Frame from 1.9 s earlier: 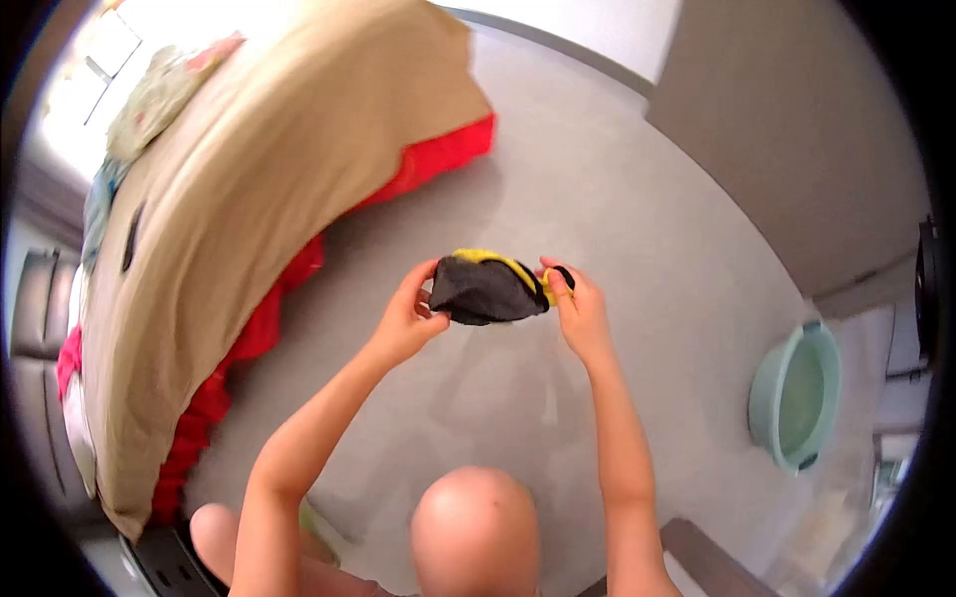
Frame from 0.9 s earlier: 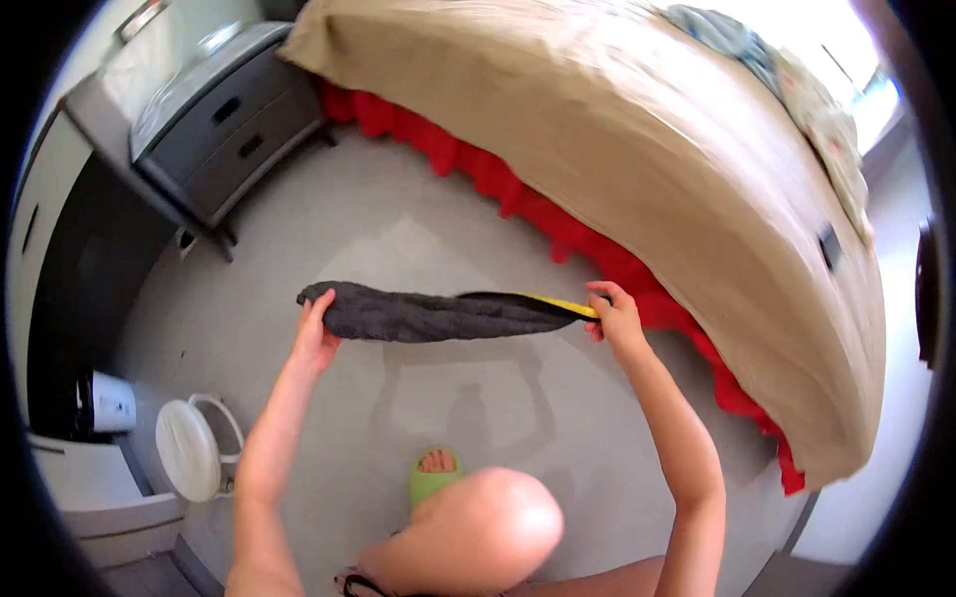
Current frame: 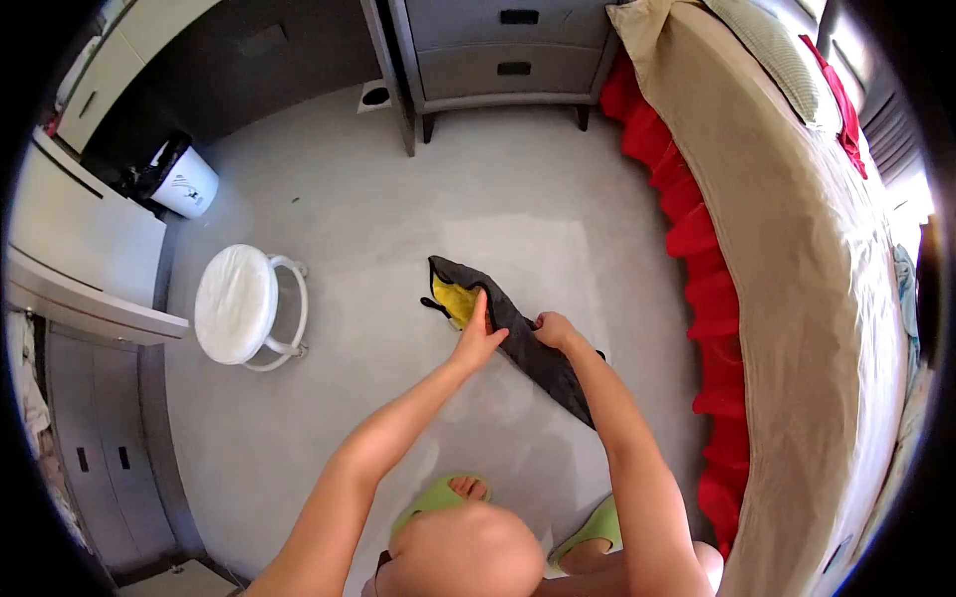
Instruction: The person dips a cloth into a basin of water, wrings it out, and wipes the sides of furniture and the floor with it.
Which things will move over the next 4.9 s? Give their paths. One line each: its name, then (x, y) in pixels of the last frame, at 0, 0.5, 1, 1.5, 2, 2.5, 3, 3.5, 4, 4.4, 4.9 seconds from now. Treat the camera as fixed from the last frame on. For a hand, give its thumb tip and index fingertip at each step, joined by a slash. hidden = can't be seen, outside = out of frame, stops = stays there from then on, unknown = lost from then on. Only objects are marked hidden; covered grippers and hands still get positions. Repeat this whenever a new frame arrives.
yellow and dark gray cloth: (508, 331) (555, 203) (524, 293) (403, 269) (259, 245) (252, 250) (304, 215) (315, 238) (297, 242) (202, 237) (187, 301)
round white rolling stool: (242, 306) (242, 306) (242, 306) (224, 316) (287, 515) hidden hidden hidden hidden hidden hidden
white wardrobe door with black handle: (90, 298) (90, 298) (90, 298) (90, 298) (90, 298) (79, 291) (71, 300) (59, 303) (67, 350) (67, 382) (106, 364)
left hand: (506, 328)/(481, 286) (464, 300)/(490, 280) (397, 247)/(411, 231) (271, 251)/(253, 241) (256, 365)/(241, 351) (240, 268)/(235, 252) (262, 228)/(267, 227) (202, 304)/(200, 308) (189, 357)/(189, 360) (207, 347)/(202, 331) (191, 333)/(180, 331)
right hand: (527, 334)/(534, 325) (623, 242)/(636, 233) (629, 228)/(635, 217) (438, 207)/(426, 197) (274, 191)/(267, 187) (250, 208)/(238, 212) (323, 158)/(312, 165) (348, 195)/(340, 184) (299, 208)/(300, 207) (192, 228)/(192, 226) (159, 250)/(156, 238)

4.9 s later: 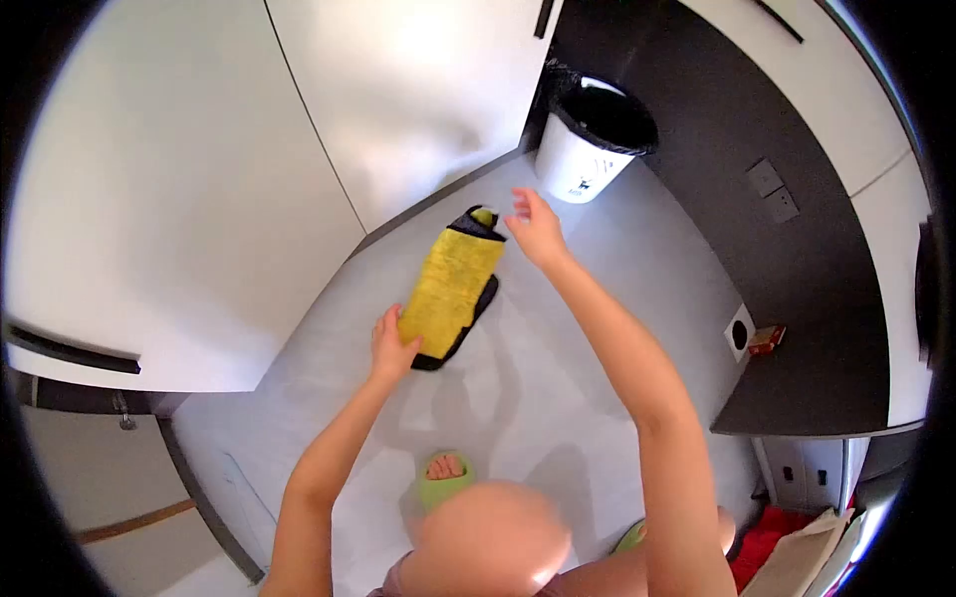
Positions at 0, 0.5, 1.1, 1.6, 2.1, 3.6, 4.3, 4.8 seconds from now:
yellow and dark gray cloth: (451, 290) (441, 287) (484, 240) (493, 290) (521, 280) (513, 236) (484, 254) (483, 240)
left hand: (421, 334)/(403, 304) (438, 323)/(432, 291) (496, 269)/(481, 238) (511, 329)/(499, 294) (519, 337)/(516, 292) (444, 213)/(440, 188) (403, 194)/(404, 193) (408, 266)/(412, 266)
right hand: (503, 218)/(509, 190) (445, 266)/(450, 239) (465, 222)/(461, 197) (481, 266)/(478, 242) (518, 261)/(535, 236) (596, 211)/(588, 214) (569, 197)/(582, 183) (562, 248)/(566, 245)

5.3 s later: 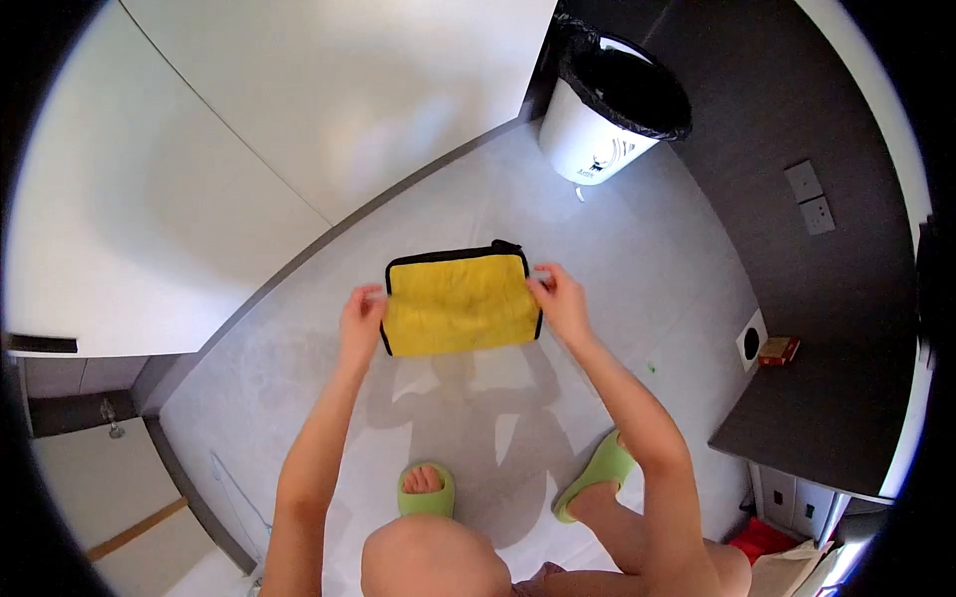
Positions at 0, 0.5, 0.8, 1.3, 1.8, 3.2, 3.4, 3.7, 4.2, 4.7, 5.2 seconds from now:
yellow and dark gray cloth: (460, 301) (452, 296) (421, 283) (451, 234) (519, 229) (548, 260) (541, 254) (532, 199) (569, 131) (600, 124) (624, 147)
left hand: (383, 295)/(379, 286) (400, 277)/(391, 264) (411, 276)/(389, 249) (465, 279)/(449, 242) (499, 252)/(509, 225) (537, 317)/(545, 285) (528, 291)/(523, 259) (537, 242)/(526, 211) (582, 169)/(573, 146) (594, 174)/(581, 147) (585, 168)/(579, 133)
right hand: (529, 281)/(536, 267) (489, 294)/(499, 273) (447, 279)/(447, 246) (419, 224)/(410, 197) (518, 196)/(540, 177) (546, 244)/(569, 221) (527, 229)/(536, 201) (507, 178)/(508, 149) (558, 108)/(570, 89) (596, 98)/(617, 91) (637, 131)/(661, 137)

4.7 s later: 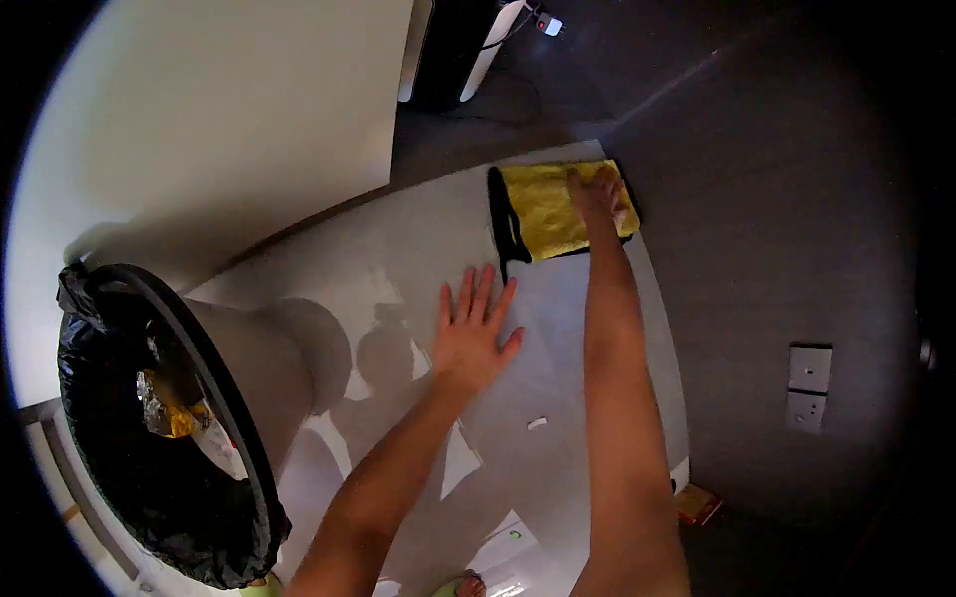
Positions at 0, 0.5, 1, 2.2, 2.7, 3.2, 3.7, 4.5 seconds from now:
yellow and dark gray cloth: (560, 210) (586, 253) (515, 393) (622, 318) (637, 403) (635, 381) (633, 394) (589, 412)
white trash bin with black liner: (191, 415) (191, 415) (191, 415) (191, 415) (191, 415) (191, 415) (191, 415) (740, 132)
left hand: (521, 327)/(511, 277) (509, 315)/(511, 262) (455, 443)/(476, 423) (607, 399)/(619, 373) (594, 420)/(606, 411) (611, 372)/(621, 368) (579, 383)/(586, 371) (543, 269)/(558, 190)
right hand: (565, 168)/(601, 159) (612, 234)/(644, 244) (544, 375)/(585, 368) (623, 287)/(647, 266) unknown

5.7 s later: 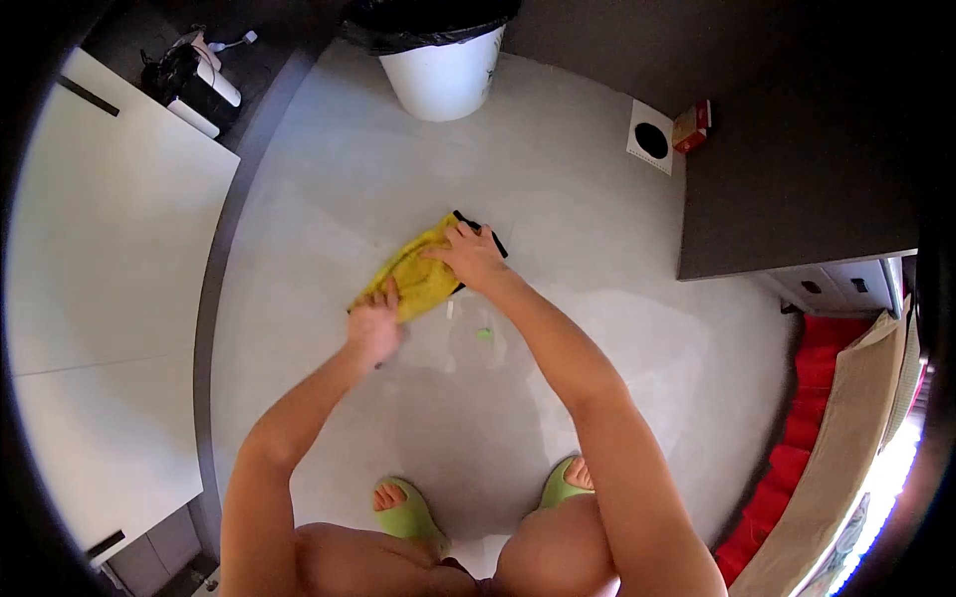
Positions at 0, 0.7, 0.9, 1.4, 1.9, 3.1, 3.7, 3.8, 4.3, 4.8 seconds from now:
yellow and dark gray cloth: (424, 272) (623, 334) (539, 263) (519, 216) (615, 211) (624, 363) (510, 325) (493, 315) (539, 217) (623, 299)
left hand: (394, 324)/(387, 276) (581, 370)/(594, 332) (500, 335)/(498, 294) (535, 291)/(511, 252) (597, 269)/(597, 236) (588, 373)/(596, 355) (484, 390)/(477, 350) (496, 378)/(476, 342) (540, 268)/(526, 230) (598, 343)/(619, 306)
right hand: (455, 260)/(428, 248) (640, 308)/(629, 299) (533, 262)/(529, 231) (474, 218)/(476, 178) (604, 184)/(630, 164) (628, 325)/(644, 334) (475, 311)/(490, 272) (458, 297)/(461, 254) (523, 186)/(533, 152) (639, 267)/(665, 252)

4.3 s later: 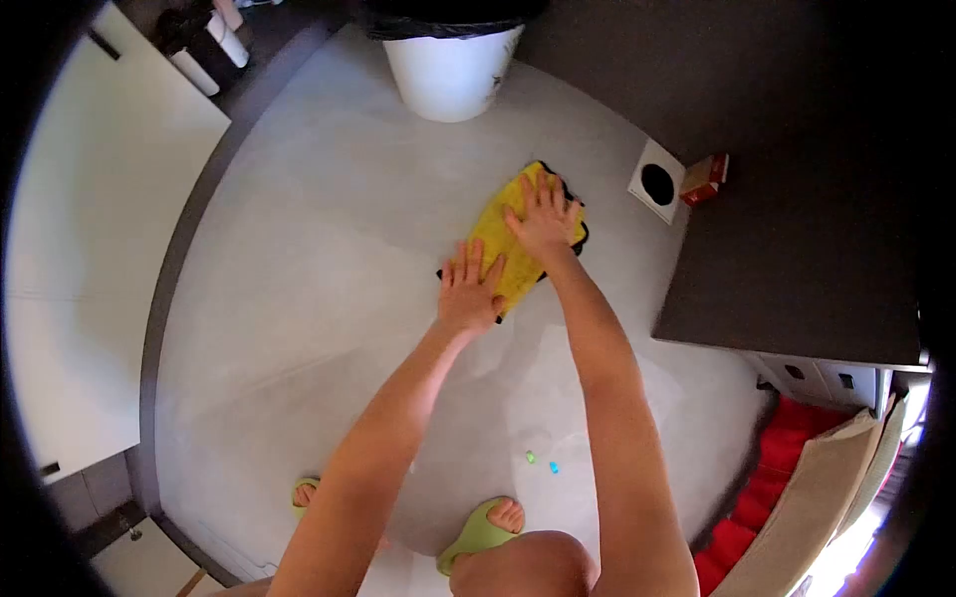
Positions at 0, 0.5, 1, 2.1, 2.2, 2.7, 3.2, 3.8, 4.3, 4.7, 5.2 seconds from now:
yellow and dark gray cloth: (514, 242) (585, 345) (469, 364) (231, 305) (219, 320) (242, 327) (210, 320) (266, 347) (221, 295) (217, 293) (266, 338)
left hand: (504, 296)/(498, 252) (551, 386)/(581, 353) (409, 344)/(436, 343) (229, 299)/(231, 267) (208, 316)/(203, 286) (238, 319)/(229, 284) (203, 316)/(192, 286) (258, 348)/(237, 321) (218, 292)/(207, 263) (213, 292)/(202, 261) (275, 359)/(245, 332)
right hand: (506, 204)/(525, 171) (613, 315)/(646, 304) (486, 378)/(529, 368) (233, 342)/(230, 294) (227, 354)/(215, 312) (269, 370)/(250, 334) (236, 358)/(214, 317) (309, 350)/(290, 332) (249, 314)/(238, 293) (241, 312)/(231, 295) (306, 318)/(284, 308)

